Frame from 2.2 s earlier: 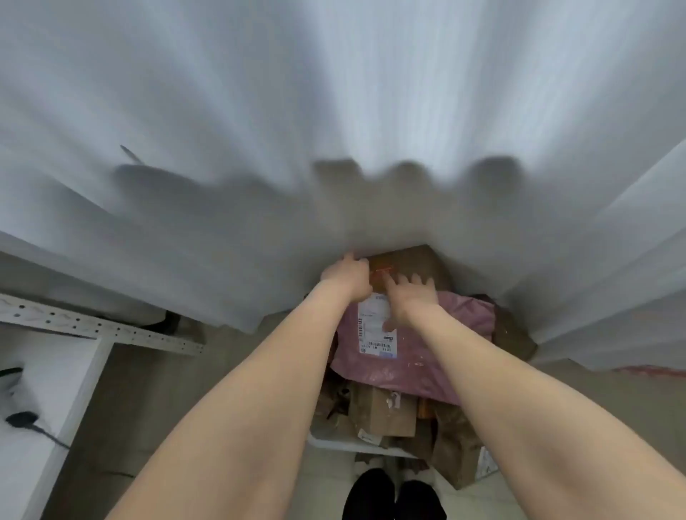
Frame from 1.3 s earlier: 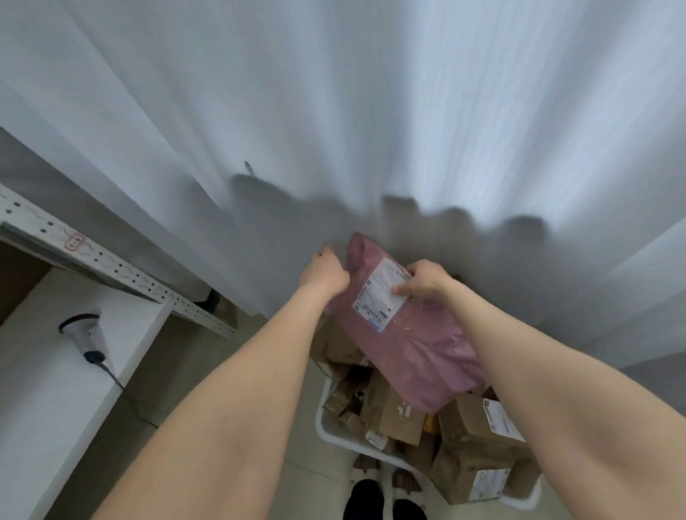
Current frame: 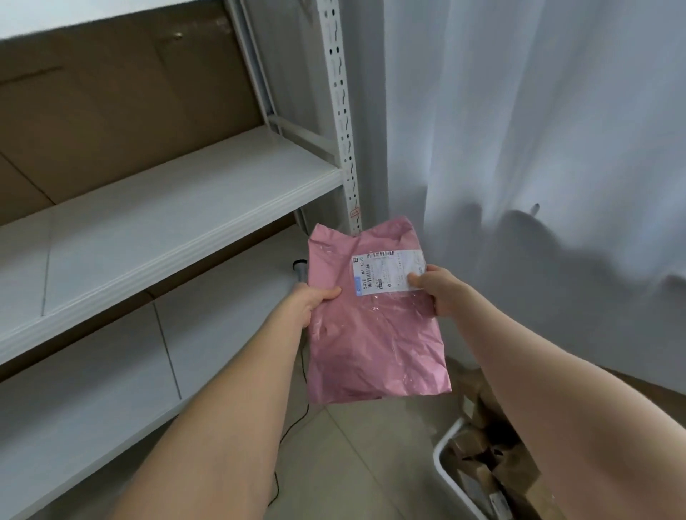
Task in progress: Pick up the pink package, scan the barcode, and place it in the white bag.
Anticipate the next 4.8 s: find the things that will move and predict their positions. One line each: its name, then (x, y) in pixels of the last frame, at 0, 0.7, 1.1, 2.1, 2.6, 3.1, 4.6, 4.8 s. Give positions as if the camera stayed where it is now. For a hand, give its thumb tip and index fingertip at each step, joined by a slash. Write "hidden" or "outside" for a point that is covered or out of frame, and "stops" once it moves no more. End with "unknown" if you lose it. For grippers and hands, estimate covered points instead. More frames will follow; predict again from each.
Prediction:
pink plastic mailer package: (374, 314) (300, 317) (284, 311) (266, 309) (285, 300) (319, 291) (371, 271) (370, 276)
gray corded barcode scanner: (301, 272) (301, 272) (301, 272) (303, 275) (327, 271) (364, 259) (440, 269) (444, 270)
left hand: (346, 294)/(330, 294) (274, 297)/(274, 298) (253, 296)/(251, 300) (236, 295)/(234, 300) (253, 280)/(249, 284) (286, 264)/(283, 268) (334, 248)/(333, 250) (325, 250)/(325, 251)
right hand: (406, 280)/(404, 275) (324, 272)/(337, 266) (307, 275)/(321, 271) (301, 284)/(307, 281) (323, 277)/(326, 279) (356, 264)/(360, 269) (414, 272)/(420, 269) (420, 267)/(426, 268)

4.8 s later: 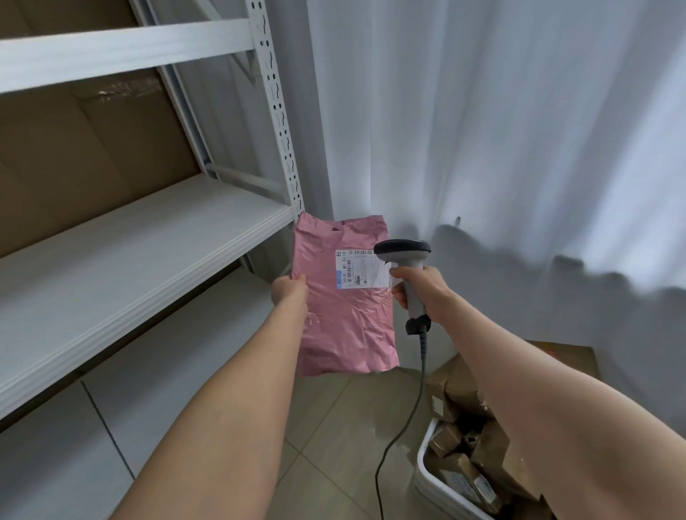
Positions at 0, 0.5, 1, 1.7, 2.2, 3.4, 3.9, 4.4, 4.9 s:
pink plastic mailer package: (344, 295) (343, 297) (339, 297) (333, 298) (333, 296) (277, 350) (179, 449) outside outside
gray corded barcode scanner: (409, 276) (410, 275) (404, 273) (397, 273) (394, 272) (331, 312) (239, 399) outside outside
left hand: (300, 277)/(298, 280) (298, 278)/(293, 280) (295, 278)/(288, 277) (289, 278)/(284, 278) (288, 276)/(284, 276) (229, 331)/(226, 339) (120, 460)/(133, 451) outside outside
right hand: (391, 276)/(395, 277) (392, 276)/(395, 280) (388, 275)/(391, 278) (381, 275)/(384, 276) (377, 274)/(380, 275) (314, 317)/(319, 320) (222, 406)/(228, 407) outside outside

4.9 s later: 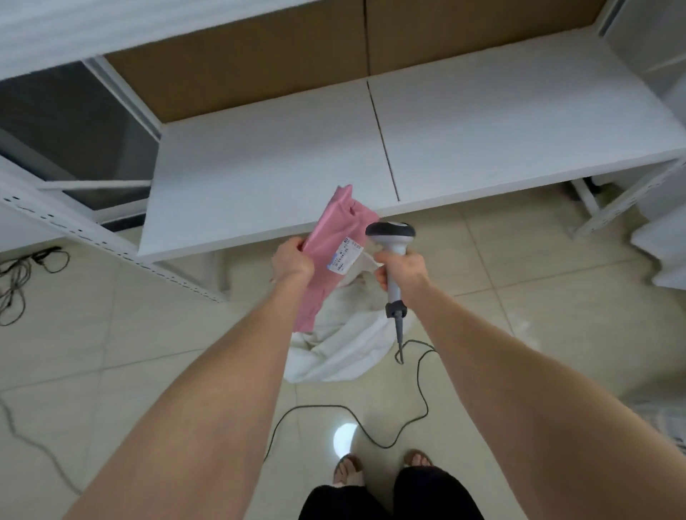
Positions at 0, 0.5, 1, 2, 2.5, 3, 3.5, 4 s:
pink plastic mailer package: (330, 255) (323, 296) (335, 323) (350, 329) (359, 327) (364, 321) (366, 318) (379, 322)
gray corded barcode scanner: (393, 258) (367, 293) (367, 302) (393, 321) (382, 322) (391, 318) (407, 309) (418, 309)
left hand: (295, 254)/(306, 243) (317, 289)/(328, 286) (339, 312)/(338, 291) (369, 337)/(370, 323) (368, 348)/(360, 327) (368, 330)/(369, 320) (374, 313)/(372, 305) (376, 298)/(379, 294)
right hand: (375, 260)/(379, 263) (355, 293)/(358, 296) (356, 303)/(360, 304) (383, 320)/(391, 322) (370, 324)/(377, 324) (378, 317)/(384, 318) (400, 306)/(402, 310) (405, 305)/(407, 309)

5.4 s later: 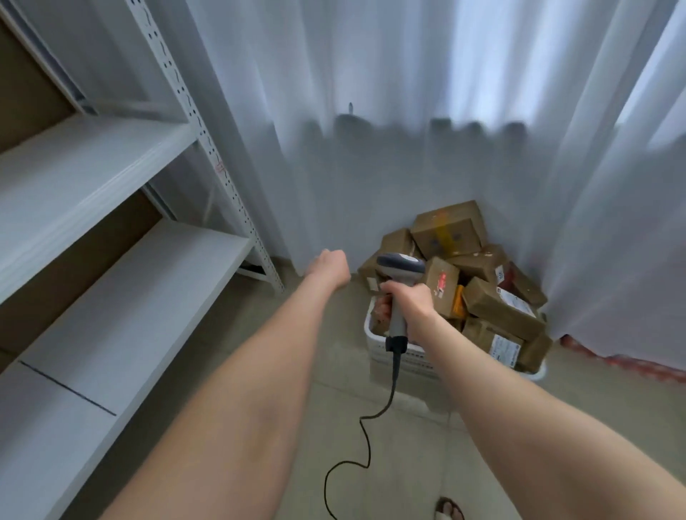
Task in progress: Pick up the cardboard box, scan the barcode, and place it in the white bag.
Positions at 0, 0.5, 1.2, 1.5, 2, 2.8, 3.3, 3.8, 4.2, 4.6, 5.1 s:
gray corded barcode scanner: (400, 293) (509, 245) (503, 224) (501, 231) (495, 235) (489, 232) (509, 219) (503, 200) (494, 211) (445, 200) (408, 200)
cardboard box with yellow tape: (449, 231) (449, 231) (449, 231) (449, 231) (448, 233) (444, 235) (451, 223) (433, 207) (408, 207) (367, 208) (332, 199)
left hand: (335, 270)/(338, 261) (447, 232)/(445, 228) (474, 225)/(468, 194) (475, 229)/(476, 197) (487, 214)/(469, 198) (429, 214)/(414, 225) (429, 172)/(419, 201) (415, 167)/(411, 181) (379, 170)/(381, 184) (329, 166)/(323, 196) (316, 169)/(283, 148)
right hand: (382, 290)/(383, 293) (495, 239)/(498, 245) (493, 216)/(494, 223) (491, 222)/(494, 231) (486, 224)/(492, 237) (480, 221)/(490, 234) (497, 201)/(506, 219) (490, 184)/(497, 195) (478, 193)/(478, 204) (427, 183)/(431, 192) (389, 179)/(398, 196)

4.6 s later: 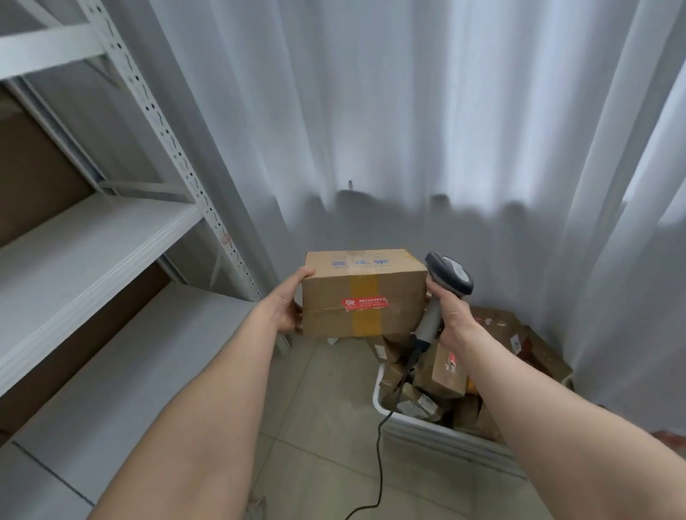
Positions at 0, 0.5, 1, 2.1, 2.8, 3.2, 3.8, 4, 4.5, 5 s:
gray corded barcode scanner: (442, 294) (403, 294) (411, 289) (396, 272) (388, 279) (391, 281) (391, 274) (390, 272) (391, 286) (407, 276)
cardboard box with yellow tape: (363, 293) (322, 285) (331, 280) (318, 285) (334, 296) (336, 296) (334, 280) (331, 278) (309, 265) (328, 243)
left hand: (319, 265)/(317, 288) (307, 269)/(275, 244) (296, 250)/(286, 248) (263, 249)/(274, 274) (304, 253)/(313, 278) (303, 255)/(319, 297) (305, 260)/(308, 290) (316, 258)/(301, 284) (297, 255)/(286, 266) (249, 212)/(282, 239)
right hand: (422, 278)/(427, 283) (382, 274)/(394, 287) (387, 268)/(402, 282) (380, 248)/(368, 265) (365, 260)/(358, 266) (366, 266)/(367, 270) (363, 284)/(370, 266) (361, 284)/(369, 264) (363, 275)/(373, 281) (378, 285)/(388, 272)

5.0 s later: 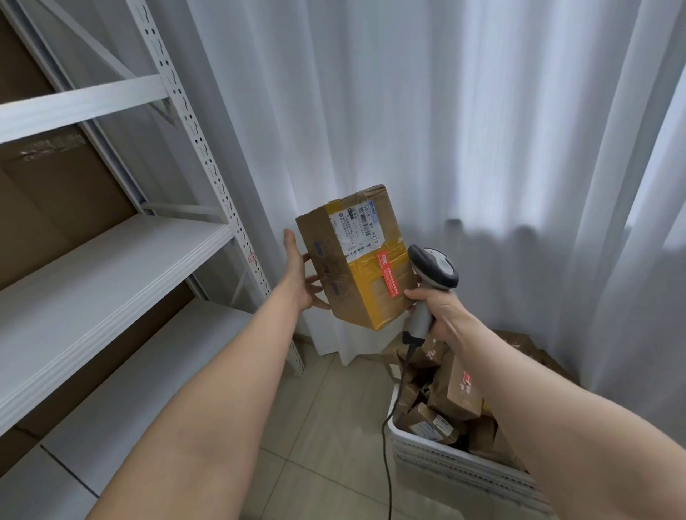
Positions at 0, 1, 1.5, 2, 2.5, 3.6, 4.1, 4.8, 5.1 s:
gray corded barcode scanner: (428, 288) (456, 285) (451, 290) (449, 291) (444, 292) (421, 304) (365, 339) (364, 333) (364, 331)
cardboard box with yellow tape: (357, 257) (384, 298) (382, 307) (380, 312) (376, 316) (356, 326) (332, 303) (328, 295) (326, 292)
left hand: (291, 228)/(314, 254) (356, 288)/(335, 278) (359, 297)/(334, 283) (327, 287)/(334, 312) (315, 270)/(338, 304) (307, 296)/(317, 326) (282, 290)/(308, 314) (277, 282)/(302, 306) (276, 280)/(300, 304)
right hand: (402, 296)/(410, 285) (432, 287)/(439, 281) (424, 291)/(436, 285) (425, 286)/(435, 283) (419, 291)/(429, 279) (402, 307)/(410, 296) (353, 347)/(352, 350) (349, 341)/(348, 339) (349, 338)/(348, 337)

